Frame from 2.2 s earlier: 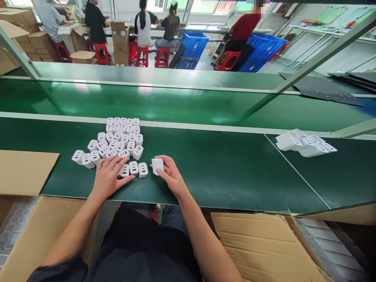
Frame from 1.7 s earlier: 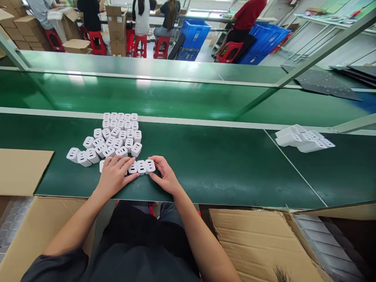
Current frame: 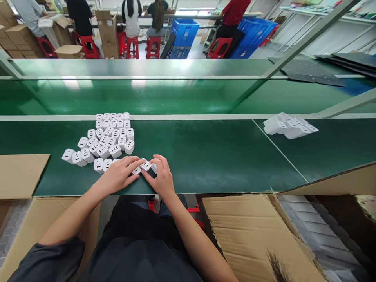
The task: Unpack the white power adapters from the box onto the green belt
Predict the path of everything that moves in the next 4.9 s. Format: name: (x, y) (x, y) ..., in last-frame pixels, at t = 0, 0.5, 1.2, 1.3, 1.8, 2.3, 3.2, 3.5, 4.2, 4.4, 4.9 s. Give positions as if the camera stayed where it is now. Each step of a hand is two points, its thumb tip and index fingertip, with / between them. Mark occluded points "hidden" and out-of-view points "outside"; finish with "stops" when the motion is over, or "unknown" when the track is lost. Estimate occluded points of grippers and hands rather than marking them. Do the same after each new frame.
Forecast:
white power adapter: (136, 169) (134, 173) (131, 178) (131, 178) (131, 178) (131, 178) (146, 173) (145, 173) (136, 169) (134, 168) hidden
white power adapter: (116, 166) (116, 166) (116, 166) (116, 166) hidden hidden (134, 175) (136, 173) (128, 170) stops
white power adapter: (107, 164) (107, 164) (107, 164) (107, 164) (107, 168) (111, 168) (125, 167) (127, 168) (119, 171) stops
white power adapter: (99, 164) (99, 164) (99, 166) (99, 166) (100, 169) (98, 171) (114, 168) (119, 170) (112, 169) stops
white power adapter: hidden hidden hidden hidden hidden hidden (103, 152) (103, 152) (103, 152) (103, 152) (97, 162)
left hand: (137, 172)/(144, 161) (149, 174)/(150, 160) (105, 173)/(98, 161) (107, 173)/(98, 159) (105, 173)/(96, 156) (93, 176)/(99, 158) (125, 174)/(118, 154) (128, 175)/(126, 161) (116, 172)/(115, 156) (97, 162)/(97, 153) (97, 166)/(100, 161)
right hand: (143, 170)/(148, 163) (152, 177)/(154, 157) (129, 173)/(122, 166) (125, 167)/(114, 163) (113, 168)/(98, 168) (111, 174)/(104, 159) (134, 180)/(131, 160) (135, 180)/(135, 164) (137, 176)/(133, 160) (131, 167)/(127, 155) (114, 159)/(110, 155)

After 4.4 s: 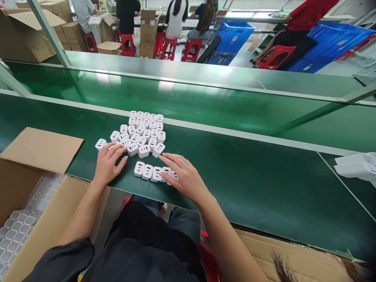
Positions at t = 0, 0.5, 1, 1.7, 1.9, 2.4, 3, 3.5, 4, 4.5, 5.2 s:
white power adapter: (144, 150) (141, 151) (130, 163) (121, 166) (121, 166) hidden hidden hidden hidden (137, 170) (140, 170)
white power adapter: (133, 149) (126, 156) (121, 159) hidden hidden hidden hidden hidden hidden (130, 164) (132, 167)
white power adapter: (117, 148) (117, 148) (117, 148) (116, 149) (113, 153) (112, 159) (111, 162) (115, 163) (119, 163) (123, 164) (124, 164)
white power adapter: (109, 149) (109, 149) (109, 149) (108, 150) (104, 154) (99, 156) (102, 161) (105, 160) (107, 160) (114, 163) (116, 164)
white power adapter: (101, 144) (101, 144) (101, 144) (101, 144) (101, 144) (101, 144) (101, 144) (100, 146) (98, 162) (105, 161) (102, 158)
left hand: (126, 157)/(128, 148) (125, 161)/(128, 156) (123, 165)/(122, 162) (110, 159)/(112, 151) (106, 161)/(106, 157) (92, 157)/(99, 152) (99, 156)/(101, 155) (102, 148)/(96, 139) (100, 154)/(105, 150) (116, 171)/(114, 150) (127, 172)/(128, 155)
right hand: (161, 171)/(158, 158) (143, 158)/(138, 152) (137, 163)/(127, 163) (119, 156)/(117, 153) (116, 158)/(114, 158) (114, 158)/(110, 156) (113, 160)/(104, 158) (110, 168)/(104, 165) (111, 169)/(105, 165) (133, 178)/(131, 157) (132, 174)/(134, 160)

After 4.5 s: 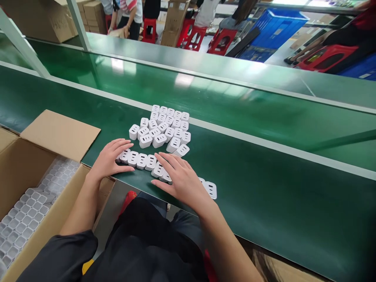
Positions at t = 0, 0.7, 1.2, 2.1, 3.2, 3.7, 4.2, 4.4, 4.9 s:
white power adapter: (210, 190) (210, 190) (210, 190) (218, 193) (216, 191) (217, 192) (215, 192) stops
white power adapter: (179, 176) (179, 176) (179, 176) (181, 177) (183, 178) (187, 176) stops
white power adapter: (167, 175) (164, 171) (162, 168) stops
white power adapter: (133, 158) (134, 160) (127, 154) stops
white power adapter: (124, 155) (121, 152) (119, 150) stops
left hand: (134, 168)/(133, 145) (145, 170)/(148, 151) (166, 183)/(171, 160) (193, 188)/(193, 171) (192, 188)/(190, 172) (200, 198)/(195, 169) (159, 166)/(167, 151) (136, 162)/(144, 153) (128, 162)/(131, 154)
right hand: (152, 178)/(153, 155) (150, 174)/(153, 158) (199, 197)/(221, 172) (211, 201)/(219, 174) (208, 196)/(217, 175) (206, 197)/(218, 175) (205, 196)/(216, 175) (204, 196)/(213, 176) (203, 195)/(209, 177)

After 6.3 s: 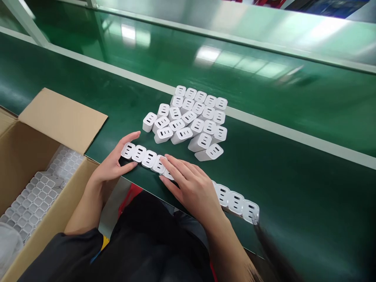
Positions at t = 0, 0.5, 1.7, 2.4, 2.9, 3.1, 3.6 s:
white power adapter: (169, 172) (183, 178) (190, 181) stops
white power adapter: (159, 164) (171, 170) (177, 175) stops
white power adapter: (128, 150) (134, 158) (141, 162) stops
left hand: (137, 164)/(138, 134) (134, 172)/(139, 135) (144, 174)/(151, 150) (143, 174)/(150, 148) stops
right hand: (164, 174)/(160, 159) (178, 181)/(171, 166) (175, 186)/(177, 163) (174, 185)/(179, 161) (175, 184)/(177, 165) (179, 184)/(177, 173) (181, 183)/(174, 182)

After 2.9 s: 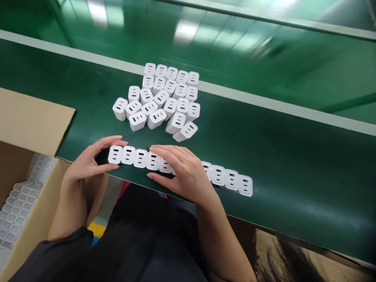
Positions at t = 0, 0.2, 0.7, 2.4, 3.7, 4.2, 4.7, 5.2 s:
white power adapter: (246, 185) (246, 185) (246, 185) (246, 185) (253, 188) stops
white power adapter: (232, 179) (232, 179) (232, 179) (232, 179) (238, 180) (239, 180) (243, 180) (243, 180)
white power adapter: (177, 163) (177, 163) (177, 163) (177, 163) (177, 163) (177, 163) (177, 163) (278, 194)
white power adapter: (153, 161) (153, 160) (152, 161) (324, 202) (345, 204) stops
white power adapter: (115, 154) (116, 154) (115, 154) (112, 152) (127, 153) stops
left hand: (118, 166)/(122, 137) (118, 166)/(121, 137) (117, 166)/(121, 138) (120, 165)/(121, 140) (186, 179)/(192, 152) (187, 176)/(186, 156) (185, 176)/(184, 155) (182, 175)/(180, 157)
right hand: (150, 170)/(150, 151) (154, 169)/(150, 159) (155, 168)/(149, 168) (299, 193)/(358, 196) (223, 184)/(244, 166) (223, 184)/(240, 166) (216, 185)/(234, 165) (299, 216)/(334, 193)

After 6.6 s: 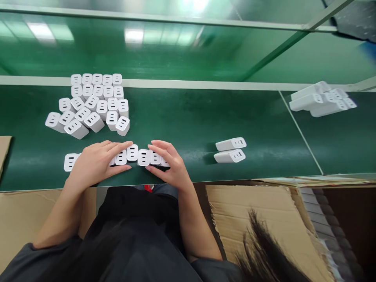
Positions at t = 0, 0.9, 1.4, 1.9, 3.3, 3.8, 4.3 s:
white power adapter: (166, 161) (163, 159) (163, 159) (163, 160) (157, 158) (166, 157) (170, 160)
white power adapter: (155, 157) (152, 158) (152, 158) (152, 158) (146, 157) (156, 156) (158, 158)
white power adapter: (70, 162) (70, 162) (71, 164) (71, 164) hidden hidden (103, 195)
left hand: (129, 164)/(129, 144) (20, 205)/(21, 154) (84, 177)/(72, 146) (77, 175)/(72, 151) unknown
right hand: (148, 164)/(147, 147) (150, 169)/(150, 144) (149, 167)/(150, 145) (149, 166)/(148, 146) (148, 166)/(148, 145) (147, 169)/(149, 145) (164, 169)/(155, 145)

